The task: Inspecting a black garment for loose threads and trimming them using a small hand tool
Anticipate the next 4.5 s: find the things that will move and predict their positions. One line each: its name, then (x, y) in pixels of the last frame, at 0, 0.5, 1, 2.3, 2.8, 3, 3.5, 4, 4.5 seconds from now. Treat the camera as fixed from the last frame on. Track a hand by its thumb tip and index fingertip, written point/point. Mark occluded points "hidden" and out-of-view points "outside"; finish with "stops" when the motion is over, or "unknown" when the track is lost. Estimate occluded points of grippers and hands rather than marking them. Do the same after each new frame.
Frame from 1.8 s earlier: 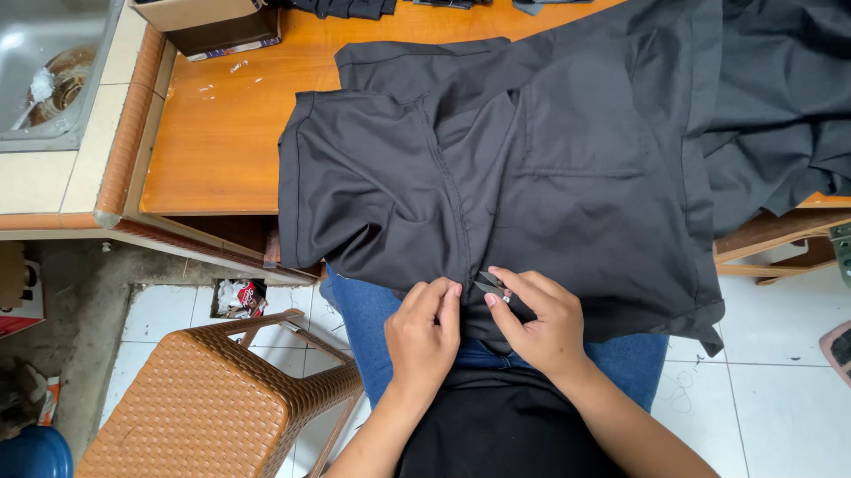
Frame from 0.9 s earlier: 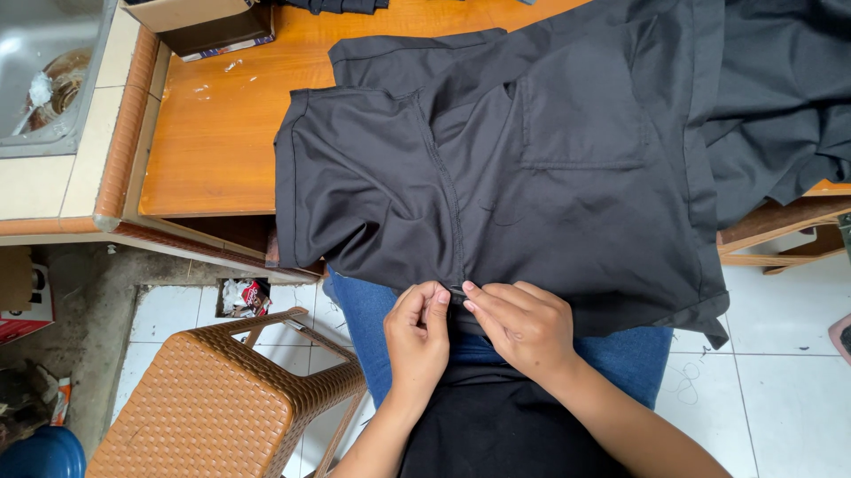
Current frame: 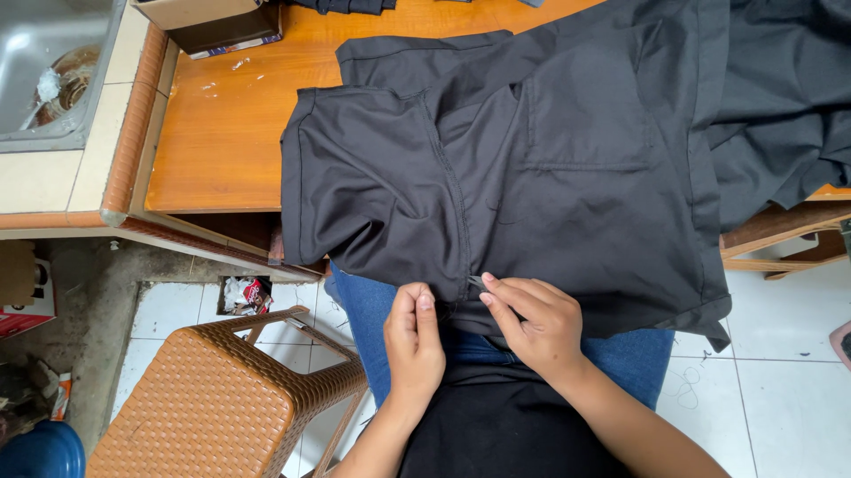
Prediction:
black shirt: (564, 179) (559, 177) (555, 179) (562, 175) (562, 175) (562, 175) (562, 178) (567, 194) (580, 221)
small black thread snips: (483, 285) (479, 301) (466, 313) (531, 287) (529, 285) (511, 235) (551, 263) (696, 305) outside
left hand: (423, 295)/(435, 308) (455, 317)/(458, 318) (450, 321)/(454, 329) (217, 306)/(189, 299) (233, 310)/(222, 299) (335, 289)/(344, 289) (344, 275)/(348, 279) (343, 324)/(336, 337) (335, 287)/(339, 283)
right hand: (485, 293)/(484, 281) (479, 304)/(482, 292) (471, 313)/(471, 308) (516, 284)/(521, 266) (496, 280)/(504, 263) (481, 233)/(500, 203) (519, 245)/(520, 249) outside outside

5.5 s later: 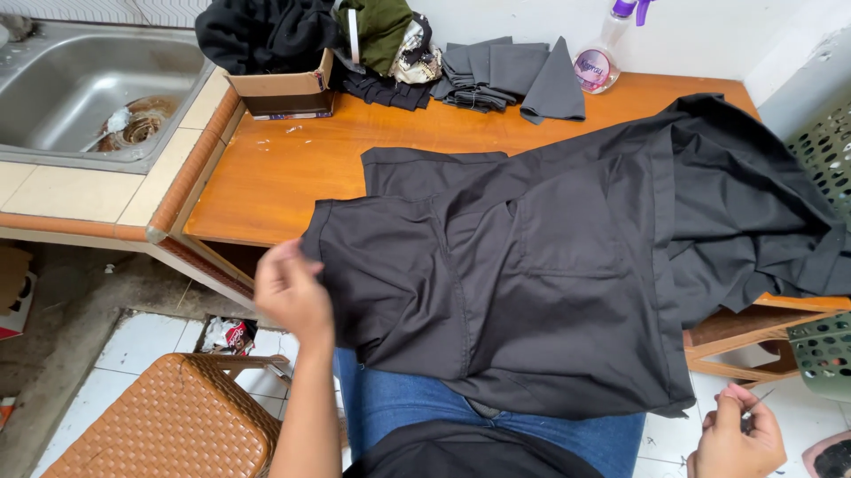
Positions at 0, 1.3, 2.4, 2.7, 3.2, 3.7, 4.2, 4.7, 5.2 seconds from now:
black shirt: (565, 270) (561, 270) (539, 243) (552, 233) (562, 228) stops
small black thread snips: (745, 421) (724, 402) (738, 252) (742, 204) (650, 234) (659, 235) stops
left hand: (283, 252)/(297, 243) (340, 196)/(352, 190) (240, 148)/(243, 140) (359, 184)/(344, 157) (379, 206)/(377, 202) (176, 296)/(132, 288) (319, 274)/(328, 263) (478, 284)/(469, 245) (487, 234)/(490, 202)
right hand: (731, 391)/(730, 388) (702, 376)/(700, 406) (813, 207)/(809, 203) (729, 189)/(733, 174) (661, 228)/(655, 213) (663, 233)/(657, 216) stops

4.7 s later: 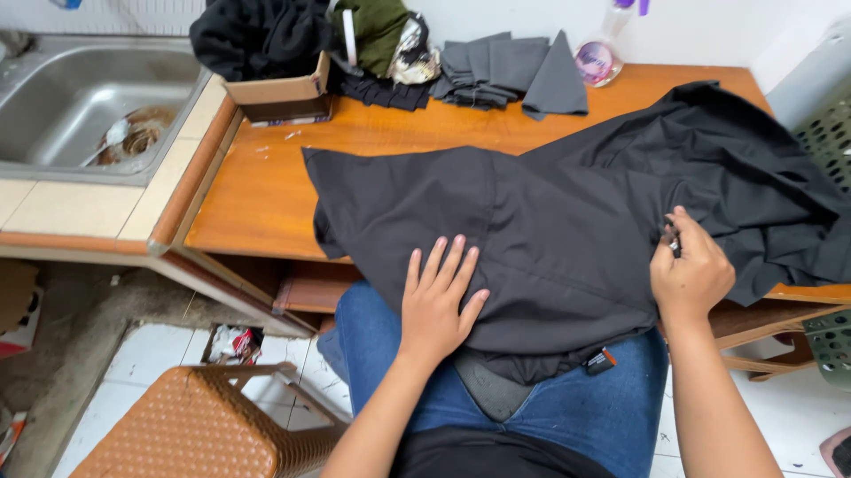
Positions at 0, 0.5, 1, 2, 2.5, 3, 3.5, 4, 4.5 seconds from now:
black shirt: (569, 236) (569, 236) (569, 236) (569, 237) (527, 262) (485, 288) (501, 276) (516, 290) (512, 292)
small black thread snips: (672, 236) (674, 236) (676, 235) (790, 344) outside (800, 298) (844, 314) (711, 396) (706, 428)
left hand: (486, 290)/(475, 249) (494, 238)/(496, 204) (498, 237)/(484, 203) (570, 285)/(569, 266) unknown
right hand: (677, 236)/(671, 216) (679, 234)/(673, 216) (680, 233)/(675, 216) (823, 319)/(791, 306) outside (766, 292)/(802, 282) (813, 314)/(818, 314) (671, 395)/(668, 390) (673, 416)/(645, 395)

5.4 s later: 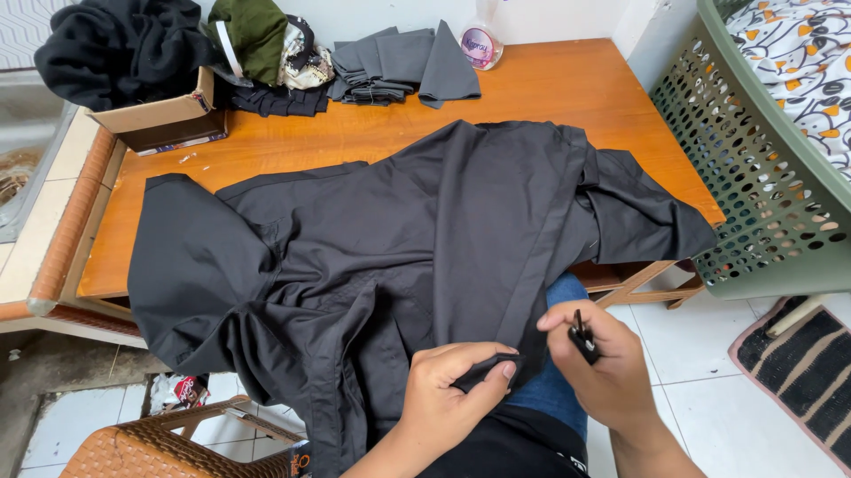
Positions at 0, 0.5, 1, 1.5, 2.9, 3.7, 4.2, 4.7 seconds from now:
small black thread snips: (582, 340) (535, 361) (529, 363) (528, 363) (528, 363) (526, 364) (566, 358) (598, 335)
left hand: (511, 364)/(514, 354) (517, 368)/(517, 360) (517, 368)/(517, 360) (518, 369)/(518, 361) (517, 367)/(517, 359) (515, 367)/(516, 359) (512, 368)/(511, 349) (519, 377)/(496, 320)
right hand: (551, 343)/(541, 327) (552, 333)/(575, 372) (544, 333)/(569, 373) (542, 332)/(567, 371) (543, 331)/(569, 374) (539, 330)/(566, 374) (548, 377)/(519, 341) (559, 330)/(556, 343)

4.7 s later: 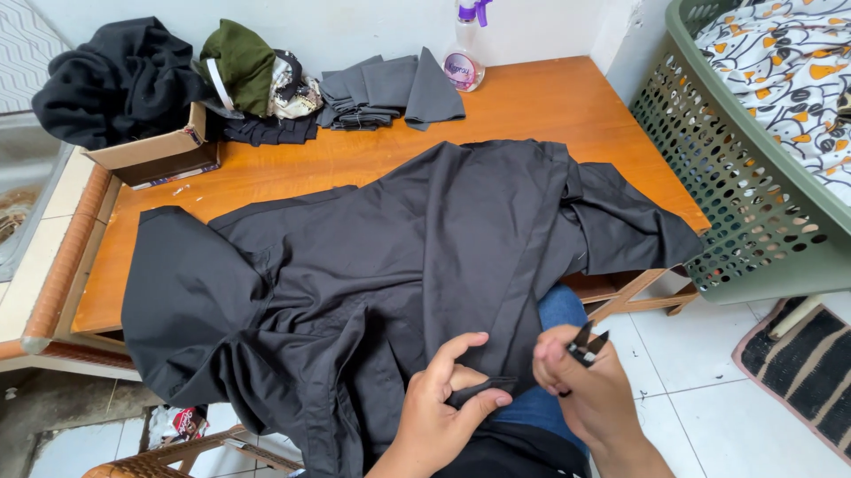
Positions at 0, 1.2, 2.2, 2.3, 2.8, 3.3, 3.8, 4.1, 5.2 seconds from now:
small black thread snips: (584, 349) (557, 375) (513, 408) (512, 411) (509, 416) (508, 416) (508, 415) (523, 392) (495, 398)
left hand: (509, 395)/(483, 338) (512, 413)/(495, 387) (518, 419)/(494, 405) (518, 420)/(494, 406) (519, 420)/(493, 412) (518, 423)/(496, 408) (518, 423)/(494, 409) (501, 408)/(495, 390) (489, 397)/(501, 383)
right hand: (545, 346)/(544, 359) (518, 376)/(514, 387) (522, 384)/(526, 428) (520, 388)/(528, 433) (514, 396)/(533, 435) (512, 397)/(532, 435) (514, 397)/(527, 436) (535, 389)/(510, 403) (494, 403)/(490, 377)

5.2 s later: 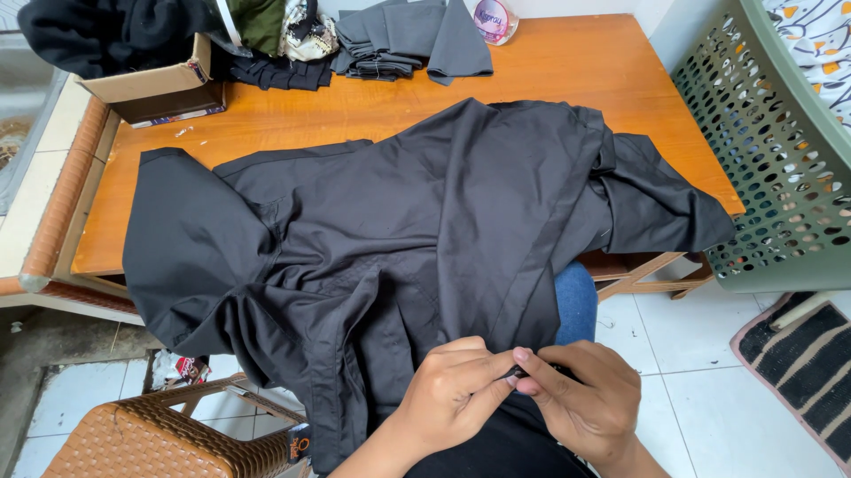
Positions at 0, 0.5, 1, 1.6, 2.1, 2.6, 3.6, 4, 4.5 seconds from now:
small black thread snips: (521, 373) (522, 371) (523, 373) (559, 366) (553, 357) (552, 346) (554, 350) (533, 372) (516, 429)
left hand: (513, 371)/(528, 358) (513, 372)/(526, 362) (513, 371)/(528, 364) (504, 359)/(521, 344) (488, 340)/(493, 339) (491, 342)/(498, 348) (479, 345)/(490, 336) (467, 332)/(468, 320) (457, 321)/(454, 323)
right hand: (519, 378)/(517, 351) (523, 374)/(520, 351) (526, 374)/(519, 352) (519, 356)/(517, 342) (516, 347)/(515, 348) (510, 340)/(516, 332) (515, 336)/(513, 326) (487, 363)/(505, 347) (504, 378)/(499, 377)

